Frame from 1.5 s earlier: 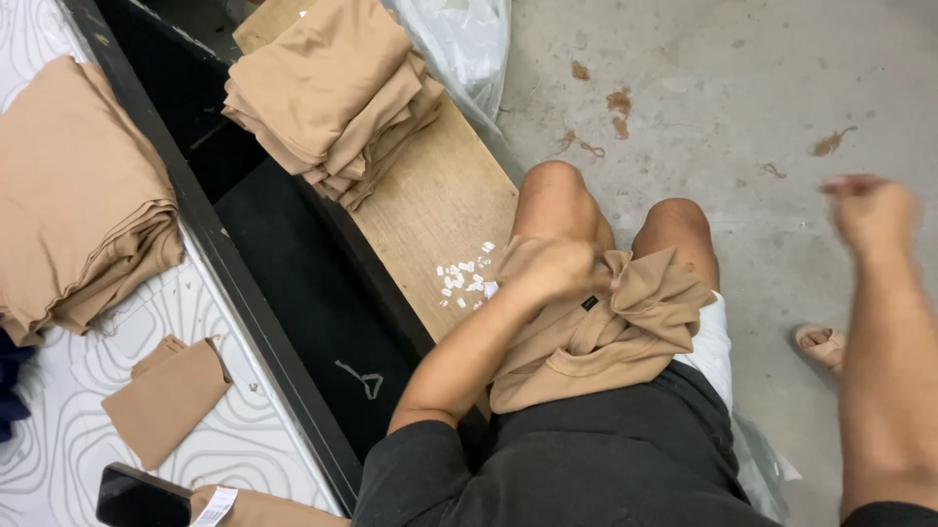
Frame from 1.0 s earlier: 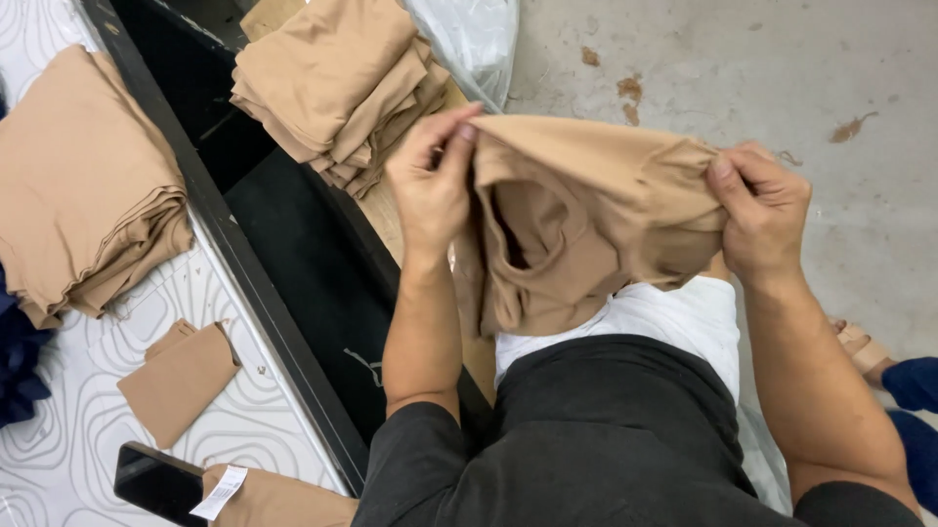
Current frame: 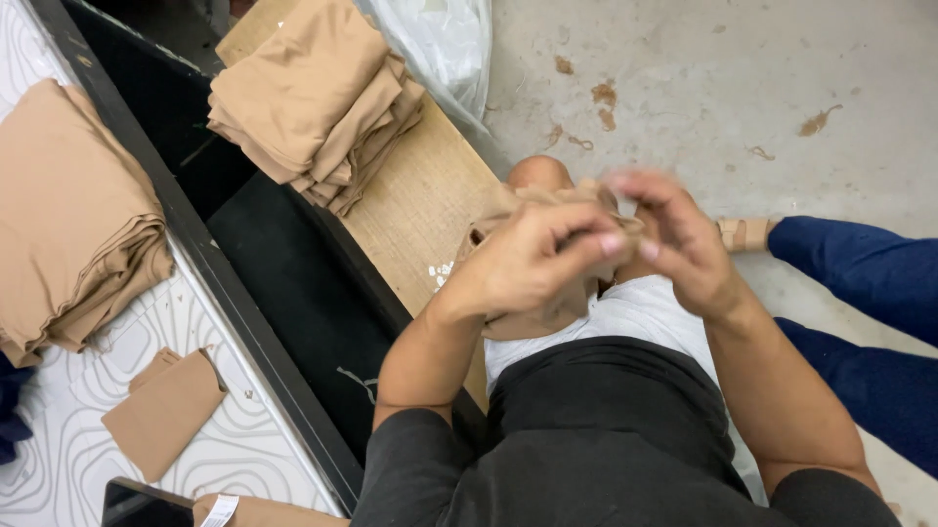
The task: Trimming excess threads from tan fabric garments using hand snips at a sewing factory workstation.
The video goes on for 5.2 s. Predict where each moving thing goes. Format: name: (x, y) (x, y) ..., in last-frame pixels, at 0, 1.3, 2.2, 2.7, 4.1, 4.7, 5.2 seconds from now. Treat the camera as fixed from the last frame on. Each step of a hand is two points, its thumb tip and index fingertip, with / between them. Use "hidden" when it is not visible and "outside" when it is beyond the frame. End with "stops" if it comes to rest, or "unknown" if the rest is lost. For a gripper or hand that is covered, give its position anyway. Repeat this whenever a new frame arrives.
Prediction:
tan fabric garment: (550, 300) (580, 263) (597, 241) (532, 242) (511, 251) (514, 243) (518, 242)
blue-handled thread snips: hidden (479, 200) (544, 170) (605, 213) (584, 217) (587, 223) (591, 221)
left hand: (629, 240)/(638, 242) (466, 132)/(471, 120) (546, 182)/(547, 143) (610, 239)/(591, 193) (590, 240)/(569, 197) (595, 243)/(572, 198) (600, 242)/(579, 196)
right hand: (631, 237)/(618, 178) (630, 173)/(621, 161) (638, 171)/(627, 170) (632, 199)/(606, 186) (611, 211)/(581, 206) (618, 205)/(591, 198) (628, 206)/(608, 201)

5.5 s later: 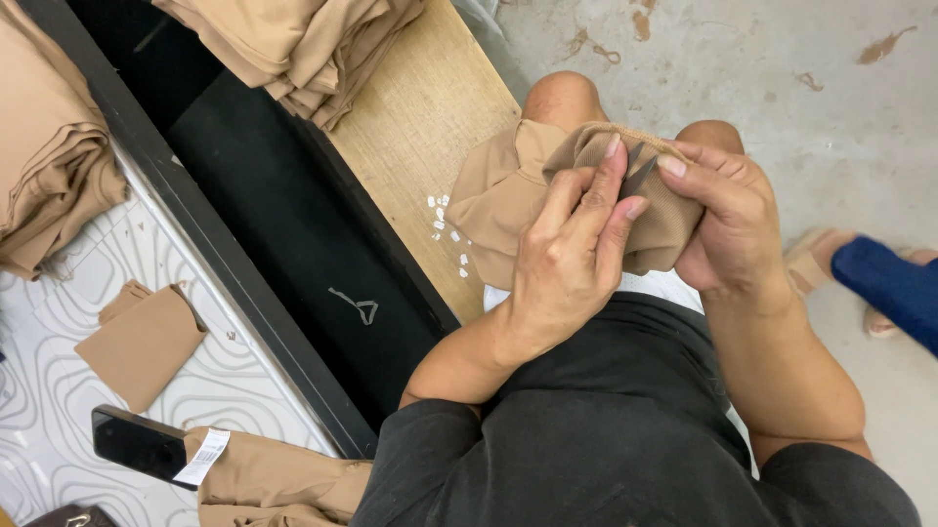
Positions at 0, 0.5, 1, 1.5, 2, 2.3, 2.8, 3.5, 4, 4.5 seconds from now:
tan fabric garment: (535, 190) (529, 191) (526, 191) (522, 192) (514, 193) (502, 194) (577, 216) (573, 243) (584, 248) (588, 252)
blue-handled thread snips: (630, 179) (620, 184) (621, 183) (612, 185) (615, 184) (583, 186) (585, 172) (587, 151) (581, 182) (571, 206)
left hand: (635, 202)/(617, 146) (623, 206)/(607, 150) (624, 206)/(606, 150) (617, 204)/(594, 155) (624, 201)/(600, 153) (594, 200)/(588, 147) (559, 154)/(569, 135) (622, 160)/(629, 141) (582, 188)/(601, 172) (639, 200)/(634, 212)
right hand: (668, 165)/(642, 155) (661, 163)/(639, 153) (657, 165)/(637, 155) (642, 173)/(628, 161) (632, 183)/(633, 169) (622, 197)/(624, 171) (640, 151)/(641, 153) (640, 146)/(627, 149) (633, 173)/(621, 180) (617, 197)/(615, 181)

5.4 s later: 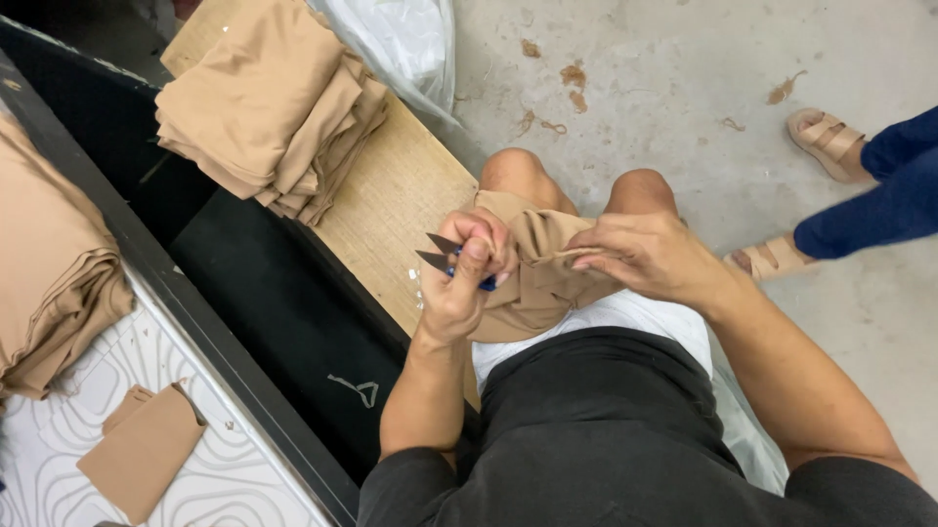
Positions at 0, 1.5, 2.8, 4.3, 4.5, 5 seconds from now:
tan fabric garment: (539, 275) (527, 256) (524, 272) (544, 294) (549, 291) (562, 314)
blue-handled thread snips: (451, 262) (441, 234) (464, 241) (465, 276) (478, 275) (426, 295)
left hand: (480, 238)/(491, 251) (468, 210)/(478, 211) (449, 221)/(457, 210) (492, 247)/(520, 236) (506, 249)/(537, 257) (435, 263)/(469, 249)
right hand: (572, 258)/(567, 245) (585, 237)/(586, 235) (592, 243)/(594, 248) (603, 292)/(604, 299) (585, 316)/(568, 318) (586, 307)/(577, 311)

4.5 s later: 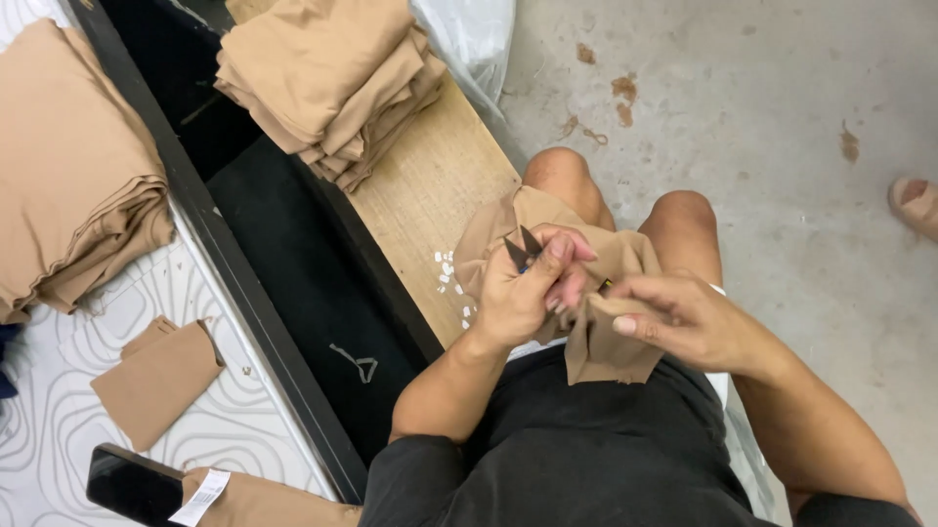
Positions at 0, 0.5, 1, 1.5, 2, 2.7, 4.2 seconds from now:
tan fabric garment: (594, 285) (606, 308) (585, 273) (595, 262) (585, 267) (612, 232) (619, 272)
blue-handled thread snips: (526, 258) (483, 264) (468, 243) (588, 280) (639, 213) outside hidden
left hand: (561, 235)/(590, 249) (498, 234)/(534, 226) (484, 210)/(509, 227) (606, 282)/(613, 271) (569, 196)/(571, 201) outside unknown
right hand: (624, 317)/(606, 317) (636, 306)/(623, 309) (664, 247)/(693, 275) (657, 235)/(640, 221) (689, 196)/(646, 174) (699, 170)/(763, 197) (639, 156)/(684, 186)

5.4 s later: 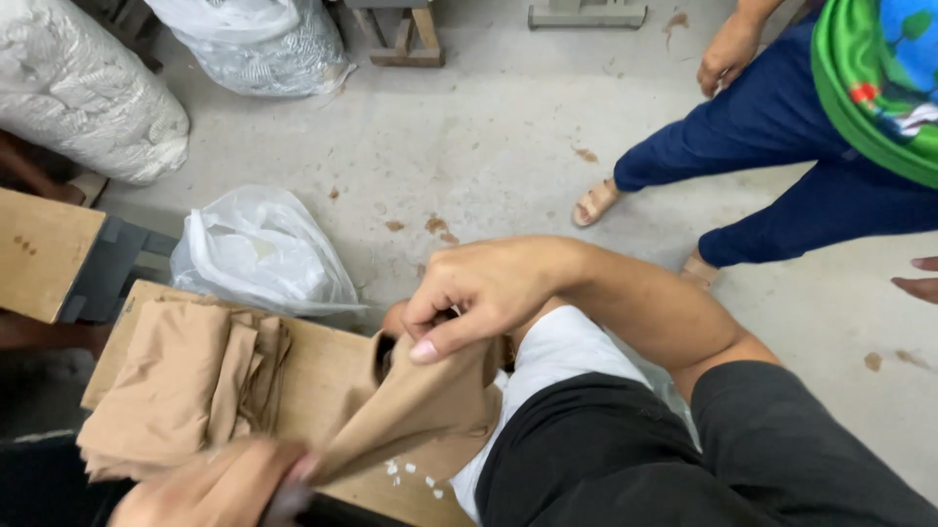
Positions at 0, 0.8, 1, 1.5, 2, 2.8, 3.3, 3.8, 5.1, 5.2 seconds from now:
tan fabric garment: (425, 403) (429, 448) (434, 438) (407, 427) (387, 392) (394, 443) (393, 455) (403, 445) (407, 444) (411, 438)
blue-handled thread snips: (290, 498) (376, 428) (391, 415) (352, 392) (444, 413) (365, 411) (354, 445) (378, 438) (257, 464) (258, 456)
left hand: (301, 453)/(292, 470) (358, 494)/outside (401, 424)/(401, 410) (369, 379)/(381, 384) (452, 412)/(439, 420) (390, 378)/(382, 411) (382, 406)/(368, 434) (377, 386)/(379, 427) (275, 410)/(281, 452) (273, 408)/(281, 449)
right hand: (418, 357)/(452, 346) (490, 246)/(468, 252) (410, 391)/(411, 403) (422, 376)/(394, 330) (430, 396)/(436, 357) (410, 391)/(386, 393) (412, 408)/(412, 387) (400, 390)/(406, 382) (412, 387)/(434, 381) (426, 381)/(446, 370)

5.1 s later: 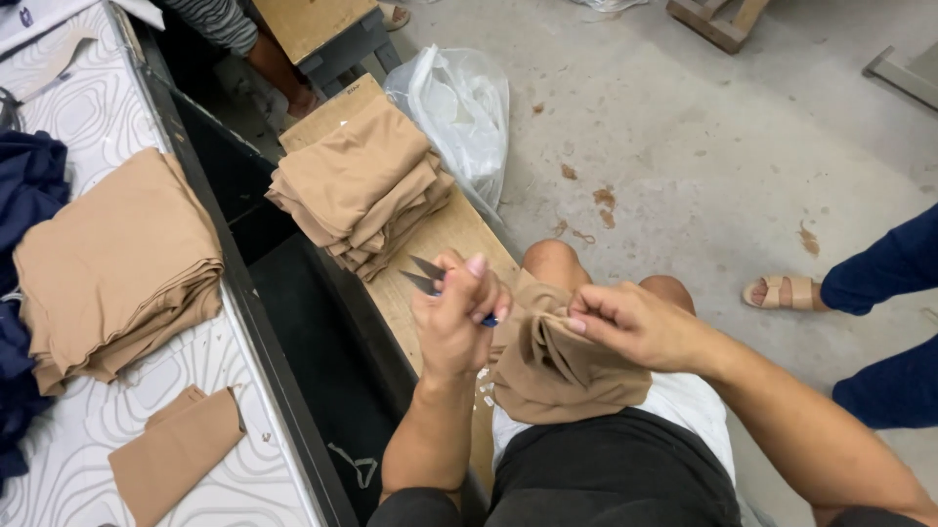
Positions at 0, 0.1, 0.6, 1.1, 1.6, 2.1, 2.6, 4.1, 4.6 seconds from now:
tan fabric garment: (560, 366) (561, 363) (582, 368) (576, 355) (584, 356) (578, 354) (576, 348) (572, 371) (573, 354)
blue-handled thread snips: (440, 285) (437, 281) (559, 295) (539, 331) (529, 327) (513, 321) (524, 330) (504, 357) (455, 314)
left hand: (479, 258)/(460, 291) (472, 255)/(455, 289) (556, 292)/(551, 288) (552, 332)/(558, 320) (556, 329)/(555, 323) (555, 322)/(543, 321) (562, 336)/(544, 338) (534, 355)/(524, 354) (445, 296)/(455, 291)
right hand: (571, 324)/(589, 334) (583, 329)/(603, 334) (576, 292)/(576, 297) (607, 288)/(586, 299) (614, 286)/(584, 279) (594, 298)/(570, 283) (633, 277)/(596, 248) (577, 304)/(562, 286) (615, 279)/(618, 283)

